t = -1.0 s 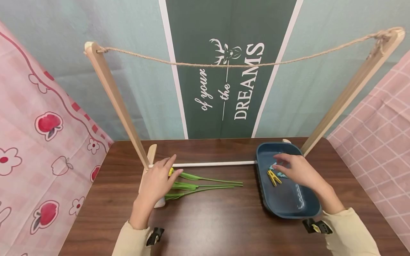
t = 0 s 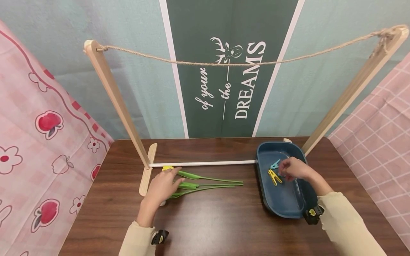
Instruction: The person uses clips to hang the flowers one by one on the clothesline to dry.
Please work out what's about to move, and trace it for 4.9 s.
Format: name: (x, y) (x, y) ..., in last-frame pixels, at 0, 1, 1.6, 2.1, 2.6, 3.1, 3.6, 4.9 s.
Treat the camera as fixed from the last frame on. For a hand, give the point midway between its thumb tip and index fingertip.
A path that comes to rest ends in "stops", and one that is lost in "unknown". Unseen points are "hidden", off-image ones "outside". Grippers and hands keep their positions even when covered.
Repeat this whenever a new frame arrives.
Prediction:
yellow clothespin: (274, 177) (274, 177) (274, 177) (274, 176) (275, 171) (269, 167) (255, 169) (228, 181)
left hand: (187, 175) (189, 177) (189, 177) (189, 177) (189, 178) (193, 178) (200, 177) (224, 178)
right hand: (287, 176) (287, 183) (287, 184) (289, 180) (291, 176) (285, 170) (272, 170) (243, 182)

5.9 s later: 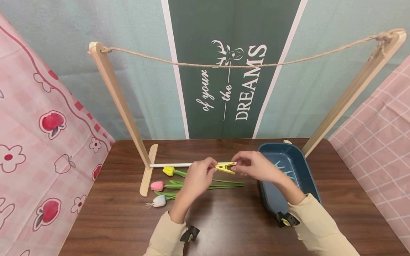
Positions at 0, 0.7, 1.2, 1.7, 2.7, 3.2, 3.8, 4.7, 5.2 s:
yellow clothespin: (225, 168) (223, 166) (223, 165) (223, 165) (232, 165) (235, 166) (236, 168) stops
left hand: (221, 169) (218, 169) (219, 169) (220, 170) (209, 172) (202, 186) (198, 190) (198, 193) (200, 195)
right hand: (237, 169) (236, 170) (235, 168) (236, 168) (245, 167) (248, 168) (249, 169) stops

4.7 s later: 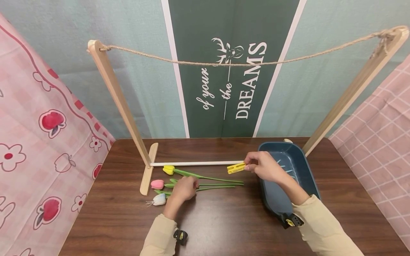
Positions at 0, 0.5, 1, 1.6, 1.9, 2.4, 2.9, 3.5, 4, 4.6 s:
pale blue artificial tulip: (194, 191) (194, 194) (194, 195) (194, 189) (194, 181) (195, 170) (194, 160) (193, 150) (193, 146) (193, 141)
left hand: (198, 192) (200, 194) (199, 195) (196, 189) (194, 183) (195, 173) (196, 163) (195, 153) (196, 149) (195, 145)

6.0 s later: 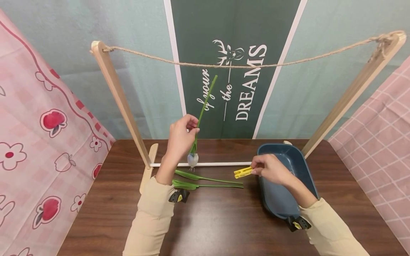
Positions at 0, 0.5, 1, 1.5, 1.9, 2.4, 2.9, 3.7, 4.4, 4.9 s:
yellow clothespin: (243, 172) (244, 173) (244, 173) (244, 174) (244, 174) (243, 172) (241, 168) (236, 148) (236, 128) (237, 112)
pale blue artificial tulip: (199, 122) (198, 114) (199, 107) (201, 99) stops
left hand: (201, 126) (200, 120) (200, 112) (202, 105) stops
right hand: (258, 173) (259, 173) (258, 173) (258, 174) (258, 174) (258, 173) (256, 168) (251, 147) (251, 124) (253, 107)

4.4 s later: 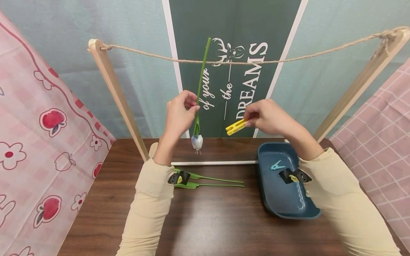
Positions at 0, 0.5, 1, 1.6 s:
yellow clothespin: (236, 127) (237, 111) (233, 93) (229, 77)
right hand: (251, 123) (254, 106) (250, 87) (248, 71)

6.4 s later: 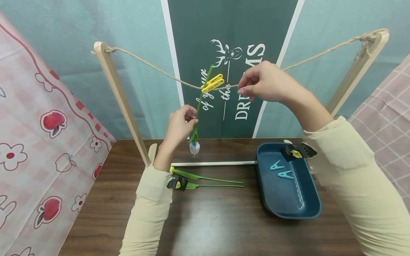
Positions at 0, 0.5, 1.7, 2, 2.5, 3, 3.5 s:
left hand: (200, 116) (197, 118) (197, 120) (198, 120) (195, 121) (191, 124) (187, 128)
right hand: (244, 91) (252, 105) (262, 125) (262, 126) (264, 128) (269, 132) (274, 139)

